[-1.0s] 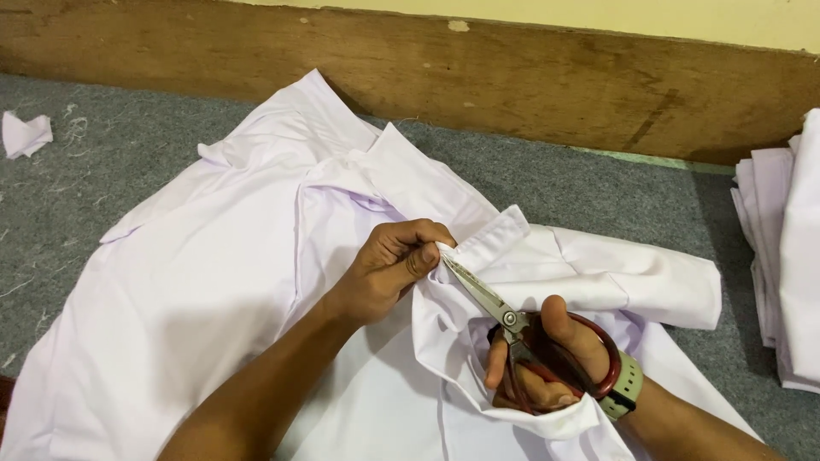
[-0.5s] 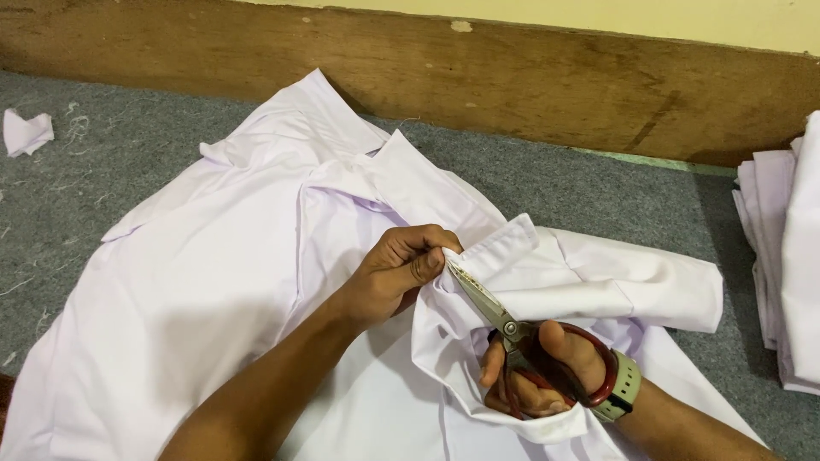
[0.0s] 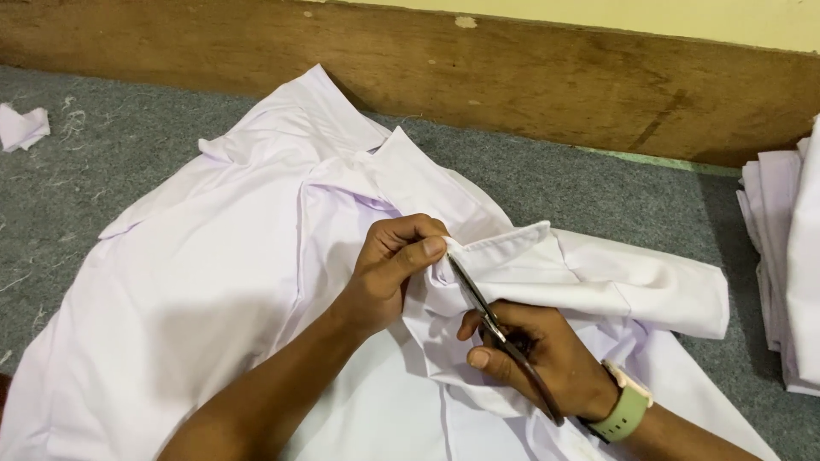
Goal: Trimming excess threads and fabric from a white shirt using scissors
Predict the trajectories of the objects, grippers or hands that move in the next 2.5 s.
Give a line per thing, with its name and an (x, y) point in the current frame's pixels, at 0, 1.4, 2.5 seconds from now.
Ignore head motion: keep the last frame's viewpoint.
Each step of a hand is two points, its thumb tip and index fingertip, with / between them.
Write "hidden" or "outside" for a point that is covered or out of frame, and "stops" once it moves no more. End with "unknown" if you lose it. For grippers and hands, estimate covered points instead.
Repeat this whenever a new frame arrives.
red-handled scissors: (502, 339) (492, 310) (518, 329)
left hand: (440, 244)/(441, 268) (437, 250)/(432, 263) (455, 263)/(463, 259)
right hand: (470, 355)/(464, 340) (474, 314)/(492, 276) (519, 349)/(472, 346)

